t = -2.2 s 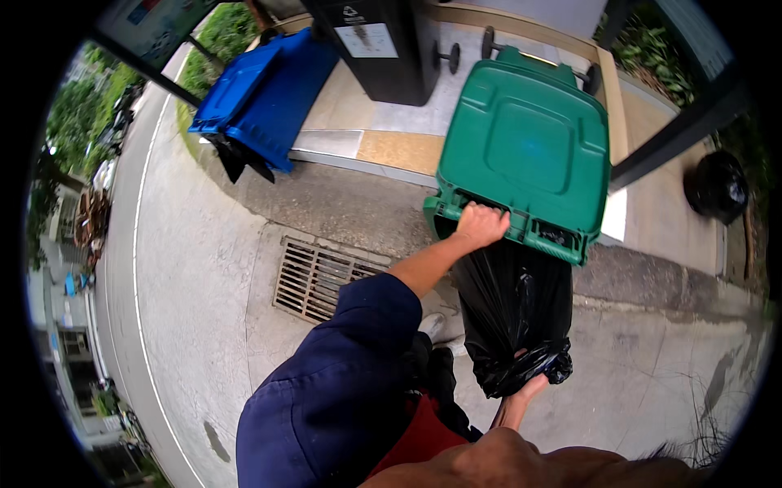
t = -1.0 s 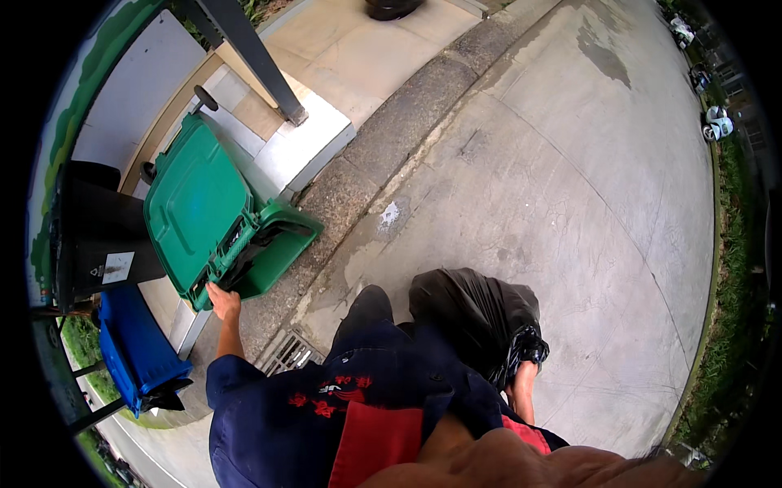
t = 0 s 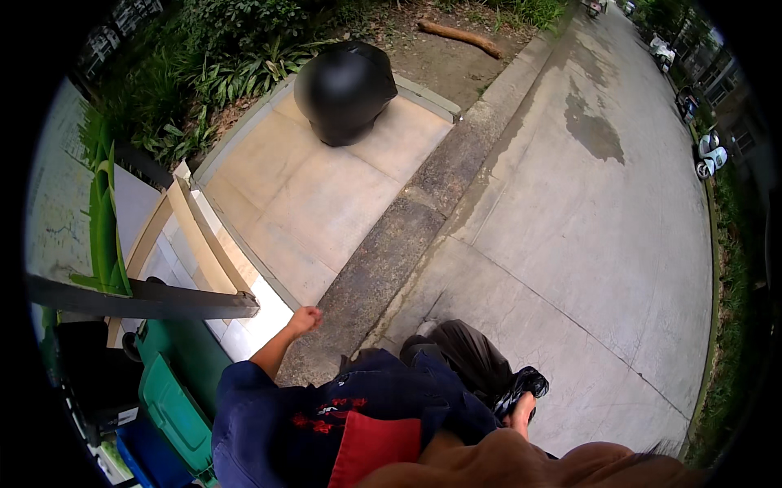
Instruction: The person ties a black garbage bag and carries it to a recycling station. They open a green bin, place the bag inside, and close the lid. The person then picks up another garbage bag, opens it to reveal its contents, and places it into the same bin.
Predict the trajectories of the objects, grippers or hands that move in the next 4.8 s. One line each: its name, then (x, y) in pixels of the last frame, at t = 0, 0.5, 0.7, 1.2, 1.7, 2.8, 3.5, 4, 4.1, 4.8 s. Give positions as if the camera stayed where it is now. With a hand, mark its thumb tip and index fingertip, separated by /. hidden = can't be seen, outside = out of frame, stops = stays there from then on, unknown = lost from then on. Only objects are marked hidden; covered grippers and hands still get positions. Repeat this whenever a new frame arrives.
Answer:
partly filled black garbage bag: (474, 364) (479, 214) (460, 146) (410, 88) (430, 66) (443, 124) (420, 110) (420, 97) (419, 101) (425, 121)
left hand: (319, 314)/(321, 318) (318, 268)/(323, 269) (347, 198)/(353, 200) (405, 125)/(407, 124) (419, 94)/(417, 83) (387, 117)/(387, 118) (392, 106)/(395, 113) (381, 108)/(375, 104) (392, 102)/(388, 95) (383, 123)/(383, 124)
right hand: (527, 384)/(517, 379) (532, 227)/(526, 223) (524, 153)/(517, 160) (428, 99)/(419, 94) (421, 79)/(416, 74) (507, 158)/(514, 163) (439, 107)/(441, 106) (437, 105)/(446, 97) (440, 120)/(452, 114) (462, 146)/(464, 141)

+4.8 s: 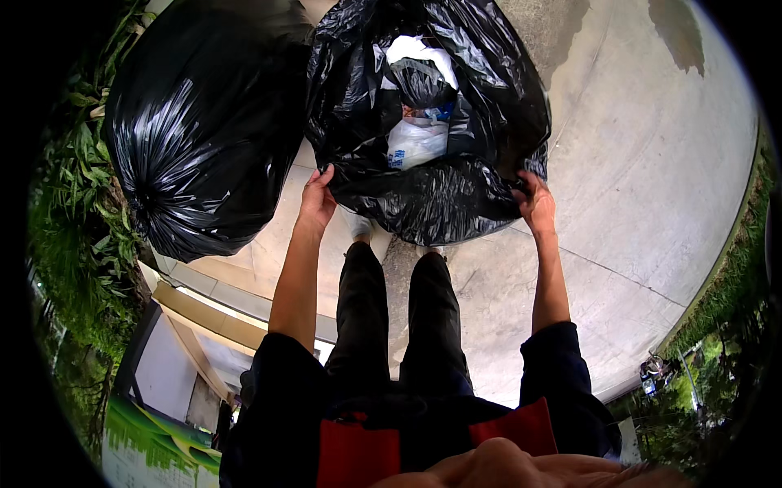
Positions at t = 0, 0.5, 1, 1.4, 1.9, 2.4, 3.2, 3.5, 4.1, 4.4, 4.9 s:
partly filled black garbage bag: (428, 122) (429, 117) (421, 126) (430, 127) (421, 132) (419, 122) (440, 119) (432, 115) (414, 115) stops
left hand: (335, 167)/(335, 163) (317, 187)/(324, 172) (279, 179)/(301, 164) (274, 194)/(297, 182) (281, 208)/(299, 198) (292, 205)/(295, 200) (351, 150)/(361, 134) (352, 174)/(353, 148) (329, 237)/(327, 224) (324, 298)/(327, 291) (384, 349)/(384, 342)
right hand: (515, 195)/(518, 177) (500, 234)/(493, 227) (481, 129)/(486, 131) (546, 137)/(547, 134) (437, 31)/(427, 22) outside (488, 213)/(480, 195) (407, 35)/(430, 22) (439, 211)/(437, 200) (438, 291)/(436, 284) (482, 292)/(477, 287)

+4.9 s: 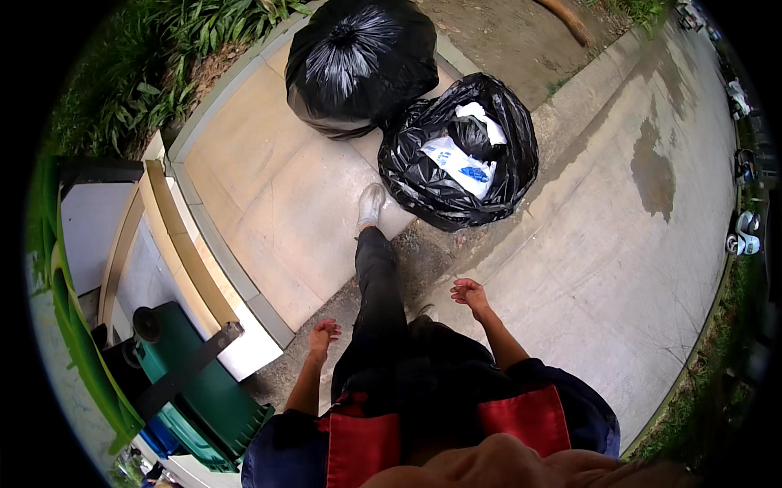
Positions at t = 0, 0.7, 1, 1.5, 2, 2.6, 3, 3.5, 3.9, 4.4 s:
green wheeled bin: (195, 390) (195, 390) (195, 390) (195, 390) (195, 390) (204, 390) (200, 399) (180, 408) (145, 389) (107, 345)
left hand: (333, 328)/(336, 323) (337, 418)/(338, 413) (342, 453)/(343, 450) (337, 474)/(335, 471) (355, 464)/(354, 460) (299, 470)/(298, 467) (289, 467)/(290, 463) (224, 472)/(219, 463) (179, 467)/(176, 456) (143, 442)/(139, 436)
right hand: (460, 290)/(457, 286) (464, 352)/(462, 347) (421, 390)/(419, 387) (313, 398)/(313, 396) (243, 459)/(239, 457) (241, 457)/(235, 453) (228, 467)/(220, 457) (144, 470)/(136, 467) (163, 467)/(158, 462) (109, 414)/(109, 412)

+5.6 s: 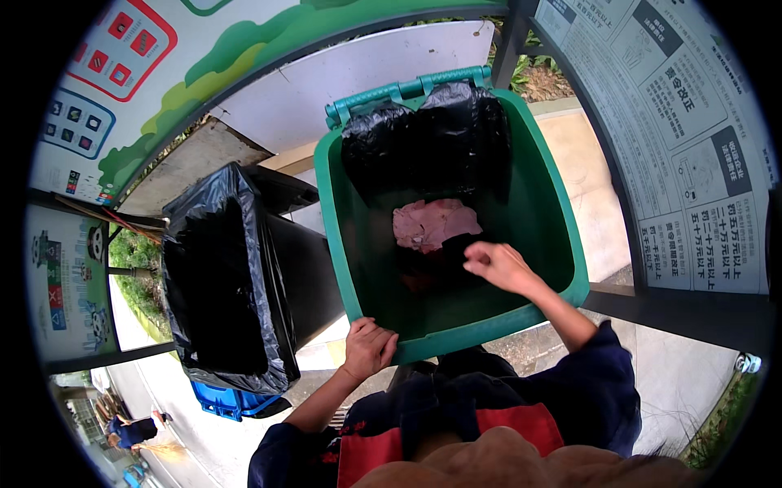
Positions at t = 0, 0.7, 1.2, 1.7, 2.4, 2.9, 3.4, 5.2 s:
empty black bin liner: (381, 152) (406, 188) (479, 281) (494, 226) (672, 244) (577, 260) (547, 219) (255, 200)
left hand: (394, 336)/(393, 338) (401, 339)/(399, 338) (415, 225)/(443, 229) (289, 38)/(304, 22) (444, 187)/(453, 159) (470, 158)/(473, 150) (489, 178)/(507, 191) (96, 240)/(98, 231)
right hand: (471, 263)/(474, 253) (422, 170)/(419, 182) (468, 308)/(471, 287) (565, 339)/(571, 333) (678, 276)/(684, 276) (597, 344)/(597, 341) (650, 364)/(645, 348) (519, 201)/(513, 187)

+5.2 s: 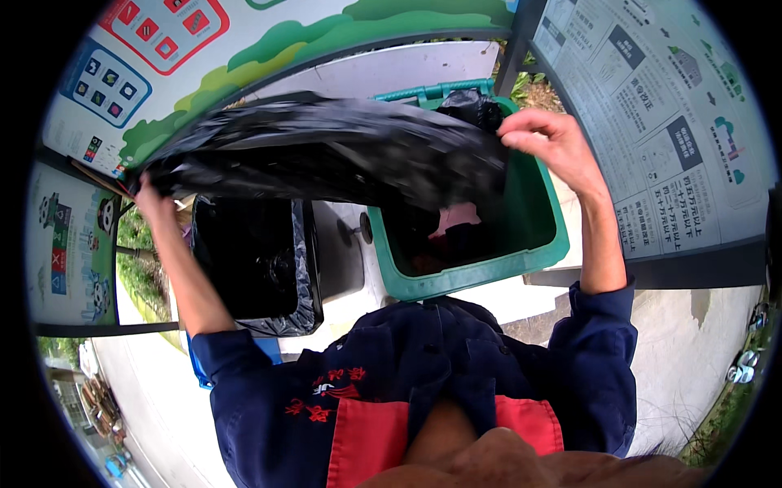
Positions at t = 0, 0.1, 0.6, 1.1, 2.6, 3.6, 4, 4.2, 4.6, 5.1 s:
empty black bin liner: (330, 149) (277, 170) (307, 265) (491, 105) (481, 182) (479, 213) (458, 210) (442, 215) (442, 246) (439, 247)
left hand: (149, 174)/(151, 168) (123, 239)/(125, 228) (150, 371)/(154, 366) (426, 222)/(435, 204) (420, 177)/(434, 170) (372, 177)/(380, 155) (384, 183)/(387, 153) (456, 223)/(447, 219) (463, 224)/(460, 236) (385, 235)/(387, 240)
right hand: (511, 142)/(508, 137) (509, 144)/(506, 135) (431, 247)/(427, 240) (707, 58)/(708, 42) (509, 154)/(490, 95) (542, 219)/(542, 206) (523, 217)/(525, 202) (499, 233)/(495, 230) (484, 234)/(491, 239) (482, 238)/(490, 245)

